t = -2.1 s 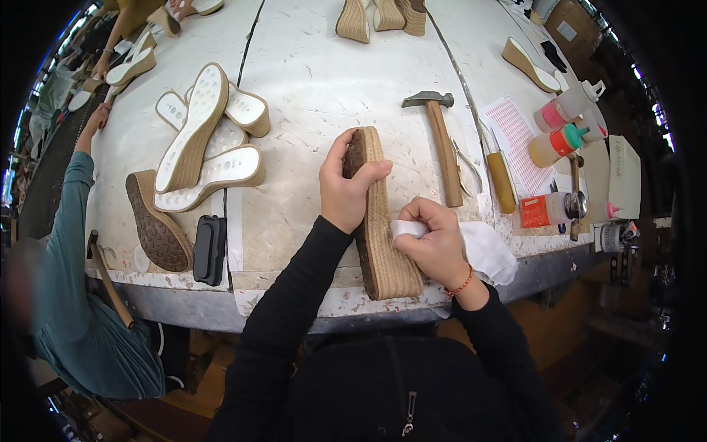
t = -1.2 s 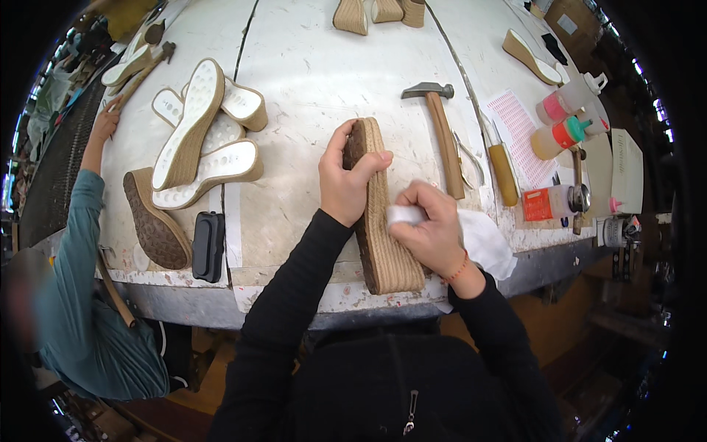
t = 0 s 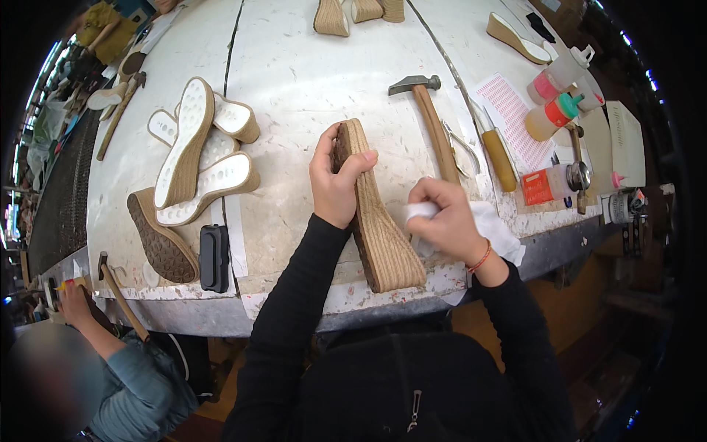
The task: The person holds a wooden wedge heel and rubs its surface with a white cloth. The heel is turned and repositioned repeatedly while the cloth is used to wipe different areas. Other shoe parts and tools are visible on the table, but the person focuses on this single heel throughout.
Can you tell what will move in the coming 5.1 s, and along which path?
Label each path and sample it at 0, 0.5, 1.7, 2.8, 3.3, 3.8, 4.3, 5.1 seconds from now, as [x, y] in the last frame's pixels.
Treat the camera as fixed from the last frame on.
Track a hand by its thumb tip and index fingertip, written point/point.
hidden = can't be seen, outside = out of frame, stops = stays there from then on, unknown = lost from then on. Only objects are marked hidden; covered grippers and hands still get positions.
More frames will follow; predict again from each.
right hand: [408, 215]/[414, 207] [384, 212]/[393, 211] [389, 210]/[404, 214] [389, 215]/[406, 215] [392, 219]/[408, 216] [391, 218]/[394, 210] [391, 210]/[393, 210] [384, 211]/[387, 206]

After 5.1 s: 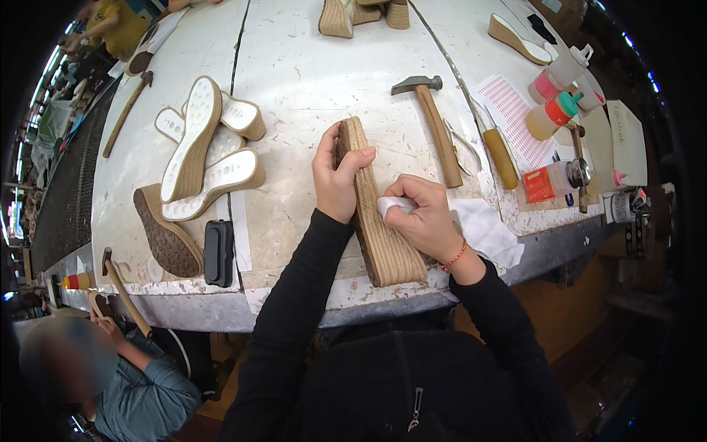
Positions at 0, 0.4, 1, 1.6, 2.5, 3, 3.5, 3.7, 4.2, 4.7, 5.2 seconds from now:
jute-wrapped wedge heel with brown sole: [370, 208] [371, 206] [373, 207] [376, 207] [367, 217] [386, 229] [380, 232] [380, 229] [373, 209] [371, 203] [373, 202]
white cloth: [483, 230] [481, 228] [487, 231] [492, 232] [497, 236] [565, 236] [566, 219] [565, 219] [566, 221] [520, 229] [481, 235]
left hand: [367, 148]/[351, 125] [369, 148]/[353, 124] [370, 148]/[354, 126] [371, 148]/[353, 126] [339, 137]/[345, 120] [338, 125]/[354, 106] [347, 136]/[342, 98] [345, 135]/[336, 99] [346, 144]/[329, 116] [352, 148]/[330, 127] [358, 148]/[335, 129]
right hand: [387, 207]/[390, 202] [387, 204]/[391, 205] [391, 212]/[393, 211] [401, 207]/[402, 204] [425, 193]/[418, 189] [611, 190]/[612, 177] [587, 166]/[592, 156] [585, 165]/[590, 154] [583, 165]/[587, 155] [537, 192]/[547, 170] [387, 212]/[395, 207]

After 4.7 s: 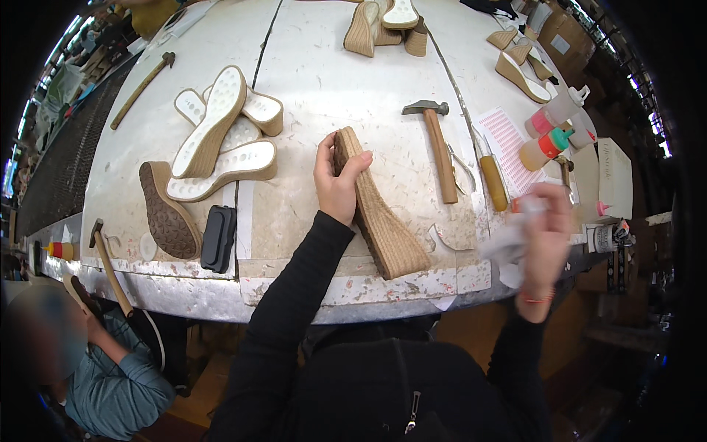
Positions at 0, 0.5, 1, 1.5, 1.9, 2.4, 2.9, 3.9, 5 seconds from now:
white cloth: [508, 241] [473, 244] [472, 243] [469, 240] stops
right hand: [525, 209]/[535, 190] [389, 217]/[397, 213] stops

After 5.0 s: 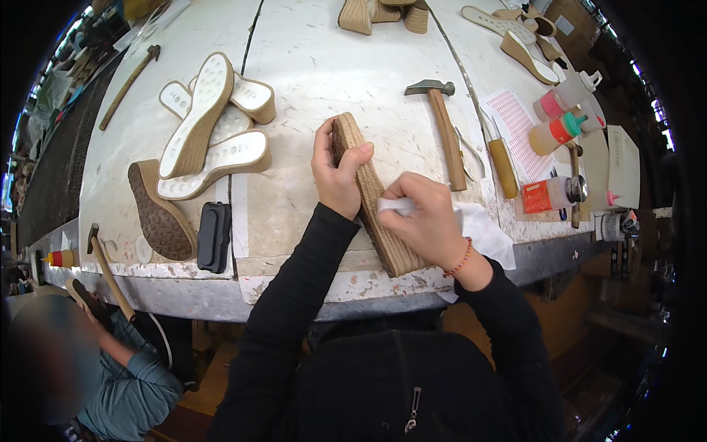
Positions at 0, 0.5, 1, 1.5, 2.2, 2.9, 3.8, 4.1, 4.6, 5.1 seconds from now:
jute-wrapped wedge heel with brown sole: [370, 198] [374, 198] [370, 214] [371, 205] [374, 207] [372, 205] [376, 205] [374, 204] [373, 207] [369, 218]
white cloth: [481, 232] [484, 234] [458, 230] [485, 236] [485, 237] [481, 238] [484, 244] [485, 243] [488, 241] [437, 235]
left hand: [364, 146]/[344, 120] [364, 145]/[343, 120] [342, 140]/[340, 119] [366, 147]/[345, 121] [372, 148]/[351, 127] [371, 145]/[350, 126] [372, 145]/[349, 125] [373, 146]/[350, 125] [372, 148]/[353, 127] [349, 143]/[351, 127]
right hand: [392, 211]/[399, 205] [394, 210]/[403, 205] [473, 174]/[449, 185] [391, 217]/[393, 210] [393, 217]/[398, 215] [392, 210]/[396, 208] [394, 213]/[396, 214] [395, 214]/[395, 214] [394, 212]/[393, 214] [414, 181]/[407, 188]

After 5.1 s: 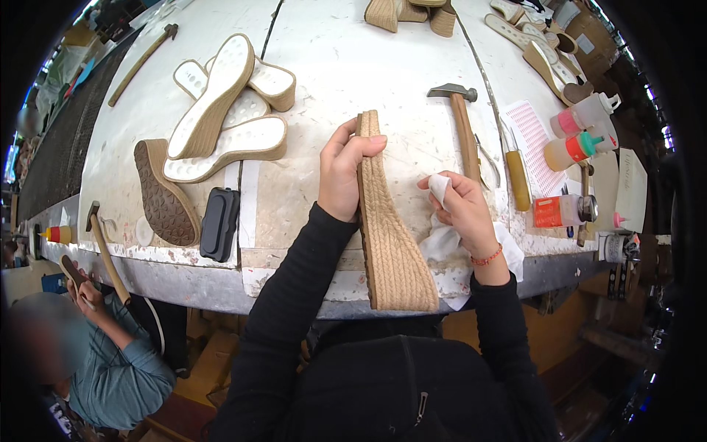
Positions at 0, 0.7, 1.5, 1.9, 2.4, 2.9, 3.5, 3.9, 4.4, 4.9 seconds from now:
jute-wrapped wedge heel with brown sole: [382, 218] [383, 211] [379, 212] [378, 208] [373, 204] [374, 204] [347, 207] [337, 220] [327, 221] [363, 189]
white cloth: [449, 240] [445, 260] [450, 248] [452, 248] [453, 250] [460, 253] [472, 258] [474, 264] stops
left hand: [369, 139]/[371, 123] [385, 147]/[369, 121] [354, 135]/[353, 122] [354, 137]/[347, 118] [357, 141]/[337, 112] [352, 139]/[333, 110] [281, 138]/[255, 76] [247, 147]/[220, 69] [225, 141]/[219, 81] [362, 120]/[315, 72]
right hand: [430, 183]/[421, 190] [406, 216]/[397, 214] [446, 190]/[428, 204] [442, 194]/[427, 206] [439, 196]/[426, 207] [450, 206]/[442, 212] [465, 219]/[455, 223] [467, 226]/[456, 229] [464, 226]/[454, 228] [453, 239]/[449, 225]

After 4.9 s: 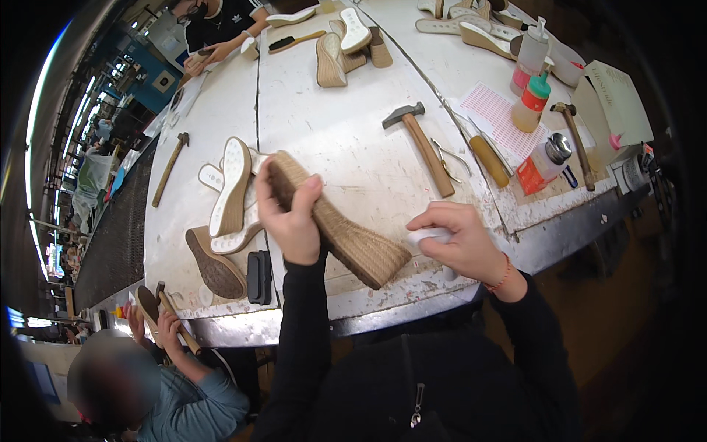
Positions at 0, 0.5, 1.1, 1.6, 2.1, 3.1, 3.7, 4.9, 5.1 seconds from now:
jute-wrapped wedge heel with brown sole: [333, 223] [350, 226] [358, 223] [358, 225] [356, 225] [321, 234] [341, 230] stops
white cloth: [451, 256] [490, 254] [491, 255] [460, 283] [450, 276] [448, 254] [449, 268] [581, 205] [583, 205]
left hand: [308, 179]/[275, 158] [337, 182]/[302, 161] [356, 184]/[312, 156] [357, 187]/[311, 156] [355, 190]/[310, 154] [263, 188]/[256, 164] [308, 191]/[284, 171] [315, 196]/[292, 175] [316, 194]/[293, 174]
right hand: [422, 238]/[417, 227] [403, 256]/[405, 248] [411, 254]/[411, 252] [408, 252]/[412, 256] [404, 253]/[411, 258] [424, 218]/[426, 227] [434, 241]/[435, 240] [573, 144]/[570, 143] [585, 142]/[583, 138]

